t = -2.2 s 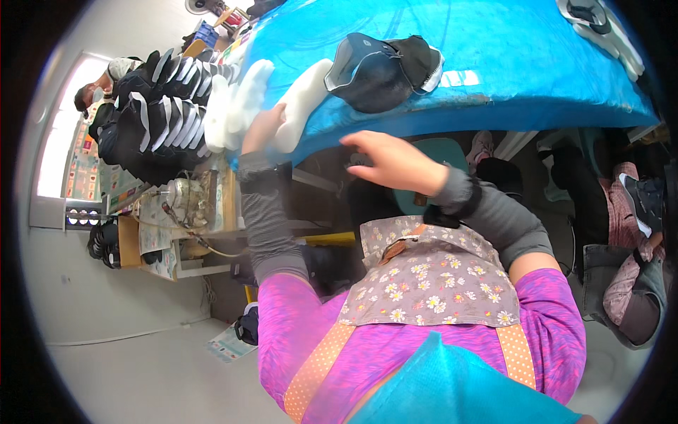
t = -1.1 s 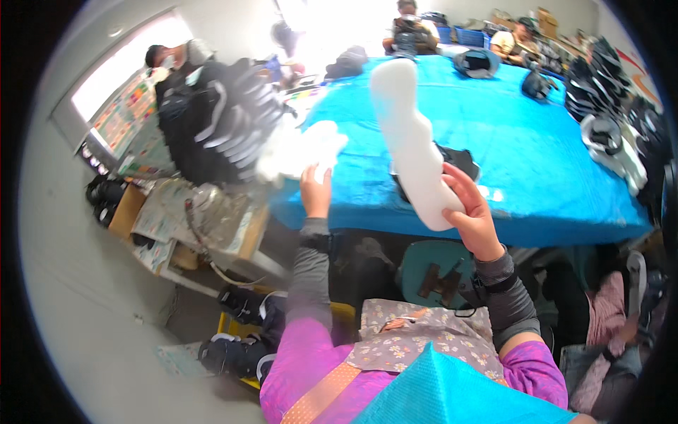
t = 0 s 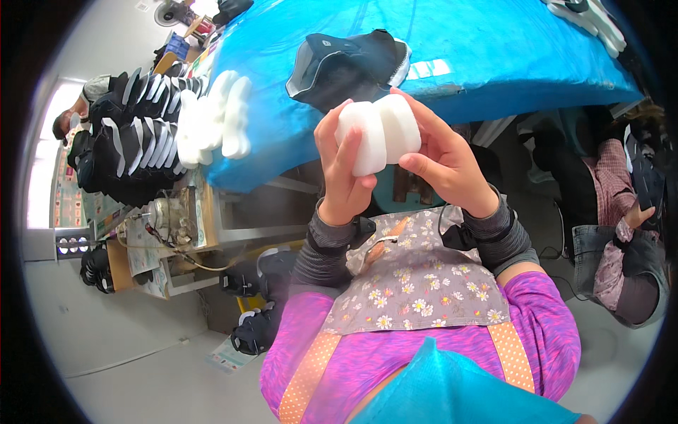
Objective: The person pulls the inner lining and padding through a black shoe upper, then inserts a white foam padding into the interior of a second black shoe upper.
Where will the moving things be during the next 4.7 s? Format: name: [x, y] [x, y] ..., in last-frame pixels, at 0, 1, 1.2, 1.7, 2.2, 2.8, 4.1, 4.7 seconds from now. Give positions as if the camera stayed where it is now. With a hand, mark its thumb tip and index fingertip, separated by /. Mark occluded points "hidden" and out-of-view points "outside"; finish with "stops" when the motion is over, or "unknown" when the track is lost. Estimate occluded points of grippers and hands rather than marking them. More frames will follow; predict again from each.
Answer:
white foam padding strip: [379, 131] [394, 133] [413, 124] [451, 130] [300, 127] [310, 95] [360, 101] [361, 100]
black shoe upper: [347, 68] [347, 68] [347, 68] [358, 72] [404, 99] [390, 123] stops
left hand: [371, 184]/[357, 123] [406, 163]/[394, 130] [352, 138]/[309, 98] [292, 85]/[287, 83] [310, 117]/[311, 96] [332, 111]/[329, 98] [348, 120]/[316, 82] [352, 119]/[318, 81]
right hand: [397, 161]/[396, 90] [382, 172]/[400, 105] [428, 133]/[439, 94] [472, 137]/[478, 109] [323, 128]/[324, 81] [328, 100]/[328, 64] [382, 110]/[381, 83] [382, 110]/[379, 82]

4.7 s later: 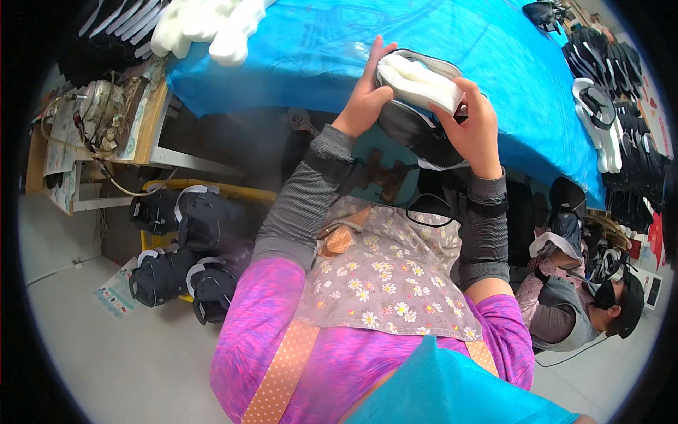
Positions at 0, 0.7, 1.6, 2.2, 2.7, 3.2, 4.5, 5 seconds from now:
white foam padding strip: [420, 84] [401, 81] [399, 80] [412, 79] [415, 78] [415, 77] [411, 69] [421, 68]
black shoe upper: [422, 119] [412, 113] [431, 112] [437, 114] [437, 115] [434, 113] [430, 120] [430, 121]
left hand: [393, 93]/[382, 35] [388, 65]/[385, 50] [389, 63]/[388, 47] [403, 63]/[412, 51] [413, 65]/[434, 57] [425, 68]/[430, 57] [393, 92]/[410, 54] [406, 94]/[413, 75]
right hand: [433, 105]/[451, 82] [429, 104]/[426, 76] [423, 99]/[436, 93] [422, 94]/[442, 84] [425, 95]/[442, 92] [424, 95]/[441, 94] [426, 92]/[433, 85] [433, 103]/[434, 90]

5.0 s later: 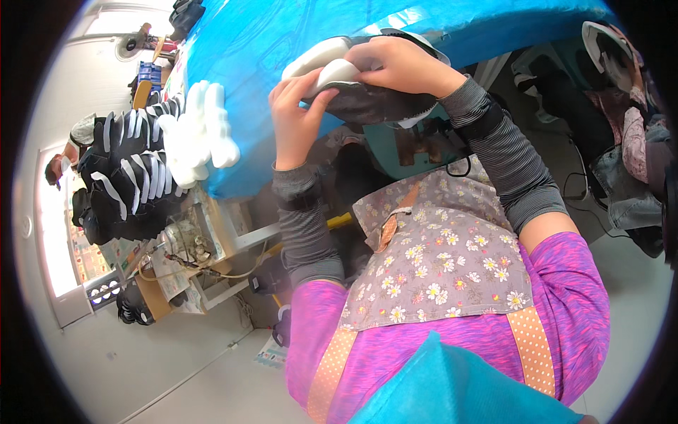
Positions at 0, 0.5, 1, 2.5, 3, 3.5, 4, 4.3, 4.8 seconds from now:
white foam padding strip: [321, 64] [324, 65] [321, 67] [263, 112] [335, 126] [405, 145] [402, 140] [398, 136] [393, 116]
black shoe upper: [373, 90] [380, 94] [384, 91] [348, 107] [329, 127] [400, 89] [409, 155] [394, 111] [401, 93]
left hand: [335, 91]/[323, 73] [357, 95]/[342, 53] [356, 93]/[346, 85] [226, 185]/[232, 171] [263, 162]/[268, 163] [242, 228]/[301, 217] [332, 145]/[348, 152] [282, 147]/[309, 137] [321, 143]/[339, 124]
right hand: [360, 76]/[351, 65] [360, 79]/[356, 70] [368, 83]/[360, 78] [408, 80]/[389, 81] [397, 86]/[390, 99] [559, 51]/[531, 42] [532, 62]/[516, 61] [543, 49]/[526, 42] [538, 57]/[524, 54]

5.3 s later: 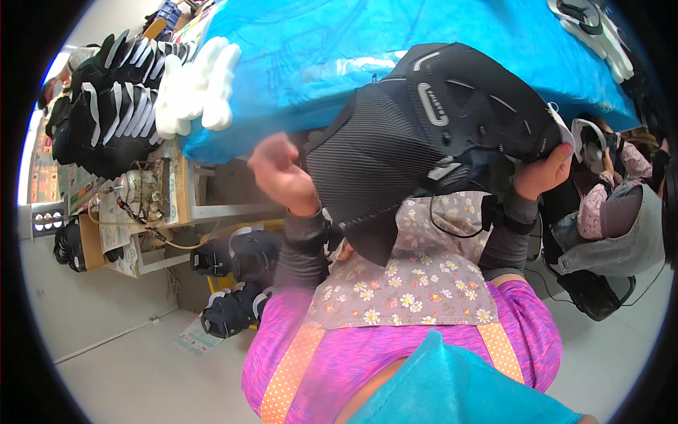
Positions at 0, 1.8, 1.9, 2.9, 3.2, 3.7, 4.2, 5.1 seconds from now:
white foam padding strip: [442, 170] [437, 188] [438, 187] [407, 124] [388, 133] [379, 143] [383, 141] hidden
black shoe upper: [424, 132] [438, 185] [440, 185] [447, 134] [417, 136] [406, 143] [405, 148] [405, 162]
left hand: [280, 148]/[298, 131] [366, 215]/[397, 189] [368, 218]/[394, 193] [407, 160]/[407, 145] [372, 191]/[378, 174] [368, 186]/[383, 165] [380, 181]/[385, 155] [398, 141]/[392, 138]
right hand: [567, 144]/[554, 120] [438, 189]/[434, 153] [439, 188]/[433, 157] [452, 157]/[439, 145] [429, 166]/[412, 151] [414, 168]/[399, 158] [418, 171]/[417, 153] [405, 143]/[407, 143]

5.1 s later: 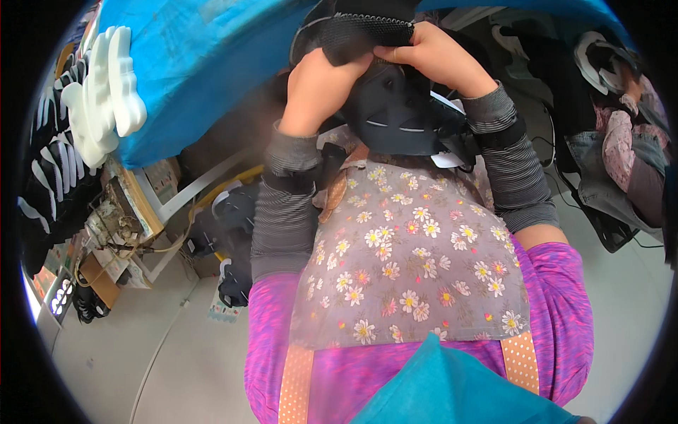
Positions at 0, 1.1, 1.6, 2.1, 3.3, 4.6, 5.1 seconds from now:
black shoe upper: [381, 79] [377, 75] [356, 39] [349, 39] [347, 54] [373, 76] [374, 74]
left hand: [365, 54]/[355, 49] [363, 51]/[363, 41] [345, 27]/[343, 22] [339, 35]/[337, 29] [329, 64]/[328, 44] [364, 65]/[366, 57] [365, 62]/[360, 58]
right hand: [376, 55]/[379, 53] [371, 50]/[379, 57] [346, 24]/[360, 28] [340, 31]/[352, 37] [337, 58]/[345, 55] [368, 65]/[370, 66] [369, 56]/[372, 62]

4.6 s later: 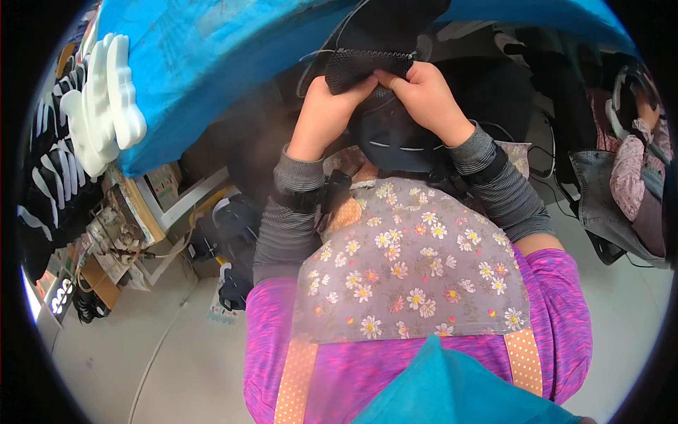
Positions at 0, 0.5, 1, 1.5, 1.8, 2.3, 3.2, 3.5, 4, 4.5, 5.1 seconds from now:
black shoe upper: [381, 90] [382, 88] [383, 86] [381, 85] [380, 87] [376, 86] [376, 75] [368, 85] [359, 83] [362, 84] [347, 95]
left hand: [374, 80]/[375, 71] [375, 76]/[368, 71] [377, 81]/[371, 78] [372, 79]/[372, 70] [372, 79]/[373, 68] [367, 82]/[370, 69] [362, 89]/[357, 68] [318, 115]/[322, 96] [321, 153]/[311, 159] [323, 144]/[323, 148] [338, 140]/[337, 135]
right hand: [377, 78]/[378, 79] [378, 70]/[381, 75] [382, 72]/[379, 71] [377, 74]/[373, 69] [379, 75]/[375, 72] [376, 76]/[375, 73] [448, 138]/[451, 147] [416, 104]/[396, 89] [416, 98]/[401, 82] [418, 100]/[402, 85] [415, 96]/[396, 93]

